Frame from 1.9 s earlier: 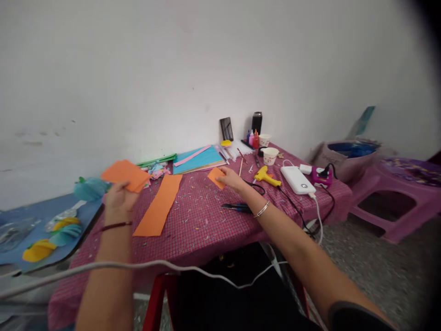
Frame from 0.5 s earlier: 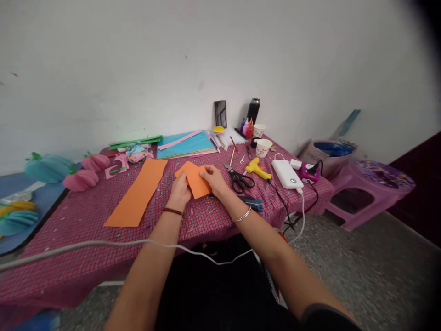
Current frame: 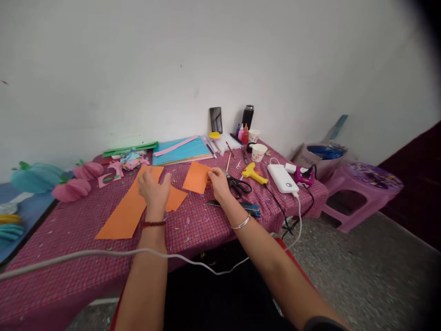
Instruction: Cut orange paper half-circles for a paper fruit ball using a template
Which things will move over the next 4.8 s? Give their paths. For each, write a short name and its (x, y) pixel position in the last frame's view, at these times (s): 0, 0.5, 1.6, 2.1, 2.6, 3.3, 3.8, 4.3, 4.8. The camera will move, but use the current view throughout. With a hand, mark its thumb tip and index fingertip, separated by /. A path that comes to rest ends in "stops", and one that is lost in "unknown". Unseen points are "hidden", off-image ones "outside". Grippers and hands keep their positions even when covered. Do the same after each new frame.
stack of orange paper squares: (175, 199) (175, 199) (175, 199) (175, 199) (175, 199) (162, 201) (157, 195) stops
folded orange paper piece: (197, 177) (190, 185) (192, 187) (205, 167) (207, 173) stops
left hand: (171, 178)/(159, 170) (186, 182)/(186, 179) (190, 180)/(185, 186) (161, 176)/(163, 181) (157, 175)/(156, 178) (159, 181)/(157, 184) (180, 180)/(177, 176) (179, 181)/(178, 184) (180, 183)/(175, 184)
right hand: (207, 172)/(209, 172) (195, 183)/(193, 179) (195, 180)/(197, 184) (213, 165)/(209, 164) (187, 190)/(185, 185) (180, 192)/(180, 196) (183, 183)/(182, 181) (181, 190)/(180, 185) (186, 180)/(187, 180)

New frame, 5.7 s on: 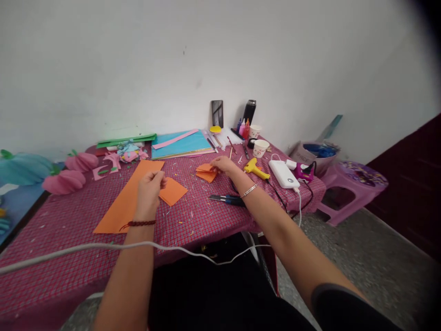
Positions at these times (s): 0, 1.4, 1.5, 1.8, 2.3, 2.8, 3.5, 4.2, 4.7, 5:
stack of orange paper squares: (172, 191) (174, 191) (174, 191) (174, 190) (174, 182) (172, 187) (175, 181) (167, 190) (173, 190) (173, 190)
left hand: (165, 174)/(164, 177) (162, 182)/(166, 185) (162, 182)/(166, 186) (163, 183)/(166, 189) (174, 182)/(174, 181) (170, 176)/(172, 180) (174, 180)/(175, 183) (170, 182)/(168, 183) (175, 176)/(176, 179) (177, 177)/(173, 180)
right hand: (207, 159)/(208, 158) (188, 196)/(177, 189) (185, 198)/(177, 190) (178, 208)/(174, 185) (188, 185)/(179, 183) (186, 194)/(177, 175) (188, 176)/(191, 179) (194, 171)/(197, 175) (191, 175)/(192, 167) (188, 175)/(190, 177)

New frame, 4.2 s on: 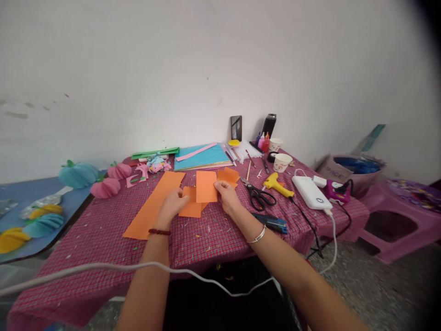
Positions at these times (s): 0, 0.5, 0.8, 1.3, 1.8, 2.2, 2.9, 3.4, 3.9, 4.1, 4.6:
folded orange paper bundle: (206, 187) (202, 182) (202, 182) (202, 186) (204, 185) (207, 194) (209, 198) (212, 196) (212, 197) (213, 194) (214, 193)
left hand: (191, 193)/(188, 194) (196, 188)/(196, 191) (197, 189)/(194, 192) (199, 186)/(196, 189) (204, 191)/(201, 193) (212, 197)/(206, 204) (206, 191)/(201, 198) (212, 202)/(209, 205) (210, 203)/(210, 204) (214, 207)/(213, 206) (217, 202)/(216, 201)
right hand: (214, 184)/(216, 188) (210, 188)/(211, 180) (207, 188)/(209, 190) (206, 189)/(213, 193) (204, 193)/(206, 191) (212, 183)/(218, 194) (211, 184)/(215, 194) (212, 182)/(212, 192) (213, 182)/(211, 191) (214, 181)/(214, 190) (215, 181)/(216, 189)

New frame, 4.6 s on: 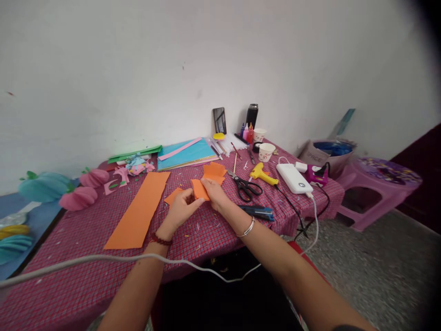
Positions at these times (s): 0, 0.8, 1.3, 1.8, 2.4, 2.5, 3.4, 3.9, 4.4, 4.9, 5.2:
folded orange paper bundle: (200, 190) (200, 191) (200, 192) (199, 192) (200, 192) (201, 192) (202, 191) (200, 192) (193, 188) (186, 188) (186, 185)
left hand: (203, 199)/(203, 198) (202, 199)/(197, 203) (197, 195)/(196, 202) (198, 196)/(198, 203) (199, 196)/(198, 203) (199, 196)/(198, 203) (196, 195)/(196, 203) (199, 196)/(198, 202) (189, 196)/(183, 199) (181, 189)/(178, 190) (183, 190)/(181, 194)
right hand: (200, 178)/(202, 186) (198, 180)/(200, 187) (197, 180)/(199, 187) (197, 180)/(198, 188) (197, 180)/(198, 188) (197, 180)/(198, 188) (197, 180)/(198, 188) (196, 181)/(196, 189) (188, 194)/(188, 189) (192, 189)/(192, 187) (190, 190)/(192, 189)

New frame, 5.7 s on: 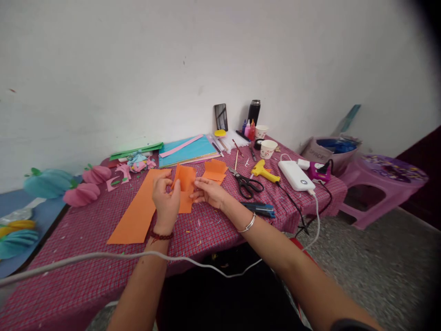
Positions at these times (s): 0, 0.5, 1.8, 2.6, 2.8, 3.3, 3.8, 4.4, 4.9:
folded orange paper piece: (214, 177) (214, 177) (214, 177) (214, 177) (214, 177) (214, 177) (211, 179) (207, 181) (195, 170)
folded orange paper piece: (216, 166) (216, 166) (216, 166) (212, 172) (209, 175) (212, 171) (187, 185) hidden hidden
folded orange paper bundle: (185, 178) (192, 184) (182, 189) (170, 189) (172, 189) (178, 194) (182, 191) (166, 188) (169, 187)
left hand: (179, 182)/(176, 188) (181, 184)/(178, 190) (179, 179)/(185, 178) (172, 183)/(171, 176) (173, 182)/(171, 177) (182, 183)/(181, 183) (179, 179)/(185, 178) (170, 190)/(157, 173) (166, 177)/(168, 176)
right hand: (192, 182)/(193, 182) (190, 187)/(189, 185) (196, 181)/(194, 183) (217, 170)/(217, 169) (217, 173)/(214, 172) (216, 167)/(214, 165) (188, 180)/(192, 177) (211, 188)/(208, 181) (195, 171)/(191, 165)

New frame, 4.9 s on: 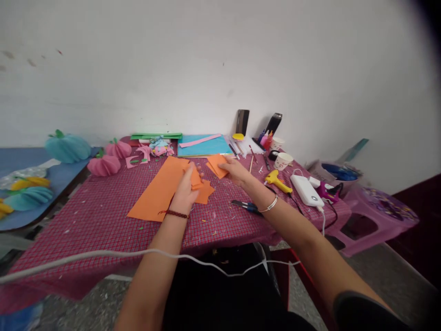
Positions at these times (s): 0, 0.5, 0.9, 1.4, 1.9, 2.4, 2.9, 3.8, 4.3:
stack of orange paper squares: (204, 192) (204, 192) (195, 192) (195, 192) (198, 196) (199, 194) (200, 190) (210, 190) (205, 189)
folded orange paper bundle: (194, 176) (171, 173) (164, 176) (167, 175) (171, 175) (173, 176) (182, 179) (200, 186) (183, 168)
left hand: (193, 166)/(195, 166) (172, 171)/(170, 160) (157, 164)/(160, 162) (163, 164)/(166, 161) (168, 165)/(172, 162) (169, 166)/(173, 163) unknown
right hand: (218, 166)/(214, 160) (194, 180)/(190, 171) (197, 200)/(194, 182) (199, 194)/(197, 192) (199, 196)/(190, 191) (198, 194)/(190, 189) (199, 183)/(202, 182) (217, 181)/(216, 185) (214, 169)/(212, 163)

